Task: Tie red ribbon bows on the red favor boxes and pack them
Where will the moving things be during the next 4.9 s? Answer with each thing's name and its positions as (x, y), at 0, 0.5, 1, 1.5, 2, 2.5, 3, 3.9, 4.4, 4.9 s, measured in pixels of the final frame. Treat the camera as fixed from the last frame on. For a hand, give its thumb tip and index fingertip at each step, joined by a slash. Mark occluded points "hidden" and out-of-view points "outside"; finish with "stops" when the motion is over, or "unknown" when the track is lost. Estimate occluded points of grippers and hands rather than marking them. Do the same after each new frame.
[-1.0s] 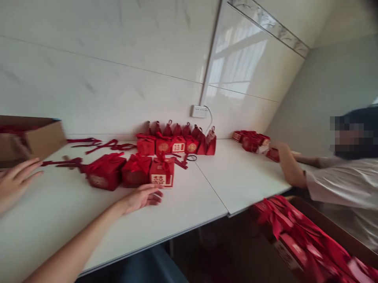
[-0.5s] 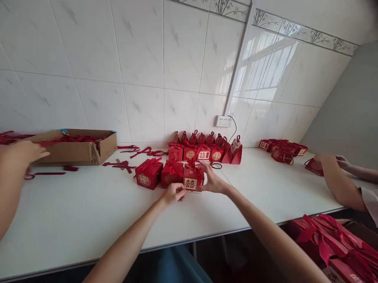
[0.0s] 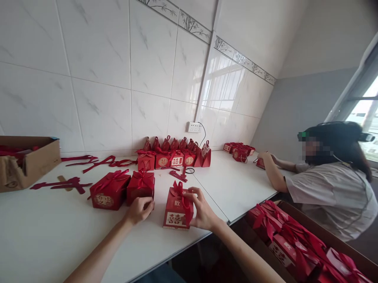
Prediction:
red favor box with rectangular label: (178, 209) (189, 206) (208, 189) (223, 176) (235, 166) stops
red favor box with cord handles: (141, 189) (141, 189) (141, 189) (141, 189) (147, 214) (154, 231) (157, 228) (163, 234) (159, 230) (155, 231)
red satin ribbon: (141, 179) (141, 179) (141, 179) (141, 179) (146, 201) (154, 216) (159, 214) (158, 218) (157, 219) (152, 219)
left hand: (155, 205)/(147, 213) (154, 210)/(149, 220) (156, 216)/(152, 223) (158, 214)/(150, 221) (131, 201)/(131, 195) (139, 218)/(133, 224) (47, 271)/outside (154, 224)/(154, 226) (150, 219)/(151, 223) (146, 222)/(148, 224)
right hand: (181, 223)/(180, 195) (191, 213)/(197, 192) unknown

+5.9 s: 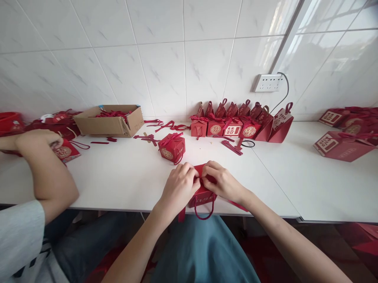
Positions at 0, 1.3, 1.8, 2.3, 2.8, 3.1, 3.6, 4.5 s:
red satin ribbon: (201, 178) (201, 174) (202, 175) (201, 172) (199, 166) (200, 171) stops
left hand: (195, 177)/(197, 180) (193, 174)/(194, 177) (195, 177)/(196, 177) (189, 174)/(192, 172) (167, 162)/(165, 172) (159, 162)/(155, 175) (148, 156)/(148, 169) (155, 160)/(150, 153)
right hand: (205, 178)/(205, 182) (204, 174)/(207, 178) (207, 173)/(211, 176) (211, 172)/(219, 171) (221, 163)/(226, 172) (245, 150)/(243, 156) (254, 150)/(254, 155) (264, 151)/(259, 150)

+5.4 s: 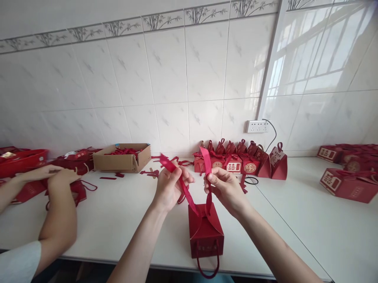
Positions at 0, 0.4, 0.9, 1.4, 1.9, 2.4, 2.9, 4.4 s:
red satin ribbon: (206, 193) (206, 186) (202, 170) (207, 166) (202, 165) (200, 181) (204, 195) (202, 217)
left hand: (183, 168)/(180, 176) (195, 168)/(191, 166) (193, 161)/(190, 163) (210, 171)/(209, 171) (202, 165)/(202, 172) (199, 169)/(200, 174) (200, 187)/(210, 191) (190, 216)/(187, 231)
right hand: (208, 175)/(208, 179) (207, 171)/(207, 177) (204, 174)/(205, 178) (203, 172)/(208, 179) (207, 159)/(209, 168) (213, 185)/(207, 185) (209, 185)/(205, 183) (217, 212)/(221, 231)

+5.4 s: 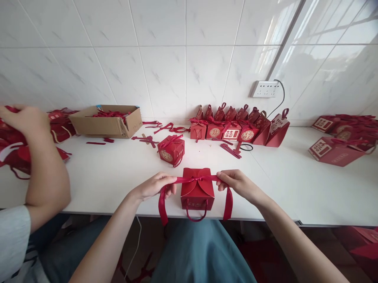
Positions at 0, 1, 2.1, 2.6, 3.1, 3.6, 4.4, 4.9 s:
left hand: (180, 179)/(174, 195) (172, 179)/(176, 180) (183, 178)/(186, 184) (195, 163)/(194, 165) (195, 181)/(194, 185) (202, 178)/(203, 183) (190, 173)/(188, 184) (188, 182)/(187, 190)
right hand: (215, 172)/(217, 188) (198, 173)/(196, 177) (196, 177)/(193, 175) (198, 178)/(203, 177) (201, 175)/(204, 176) (205, 174)/(205, 176) (218, 180)/(211, 182) (215, 182)/(220, 192)

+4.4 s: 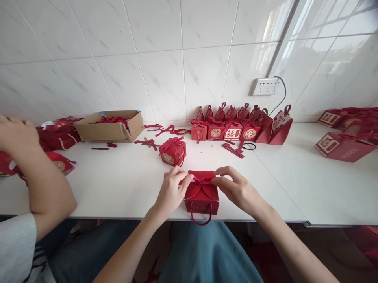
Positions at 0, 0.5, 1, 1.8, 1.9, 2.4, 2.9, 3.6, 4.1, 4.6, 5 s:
left hand: (191, 175)/(190, 186) (190, 184)/(189, 192) (187, 181)/(185, 192) (186, 184)/(182, 193) (187, 183)/(184, 188) (190, 184)/(186, 191) (187, 183)/(181, 192) (187, 186)/(182, 196) (195, 192)/(187, 178) (180, 182)/(177, 176) (182, 177)/(182, 170)
right hand: (220, 181)/(212, 184) (216, 183)/(223, 193) (210, 179)/(218, 192) (218, 181)/(223, 194) (220, 180)/(224, 194) (214, 184)/(224, 196) (217, 181)/(224, 193) (218, 180)/(221, 194) (232, 181)/(223, 175) (232, 183)/(227, 194) (218, 190)/(213, 186)

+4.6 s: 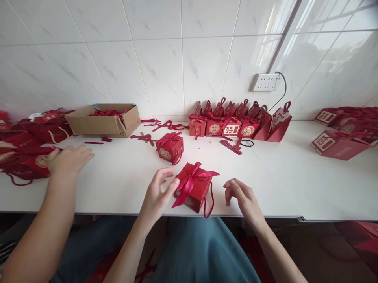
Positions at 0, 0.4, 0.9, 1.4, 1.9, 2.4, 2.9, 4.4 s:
red satin ribbon: (193, 178) (195, 176) (187, 181) (186, 190) (198, 185) (198, 187) (193, 184) (194, 183)
left hand: (177, 178)/(174, 172) (179, 173)/(179, 165) (177, 180)/(170, 192) (177, 207)/(166, 225) (194, 177)/(195, 178) (194, 179)/(194, 182) (188, 162)/(175, 177) (170, 173)/(169, 185)
right hand: (229, 179)/(224, 190) (216, 187)/(211, 182) (186, 201)/(188, 173) (188, 199)/(188, 175) (208, 194)/(214, 211) (210, 203)/(221, 220) (204, 159)/(214, 181) (222, 189)/(214, 170)

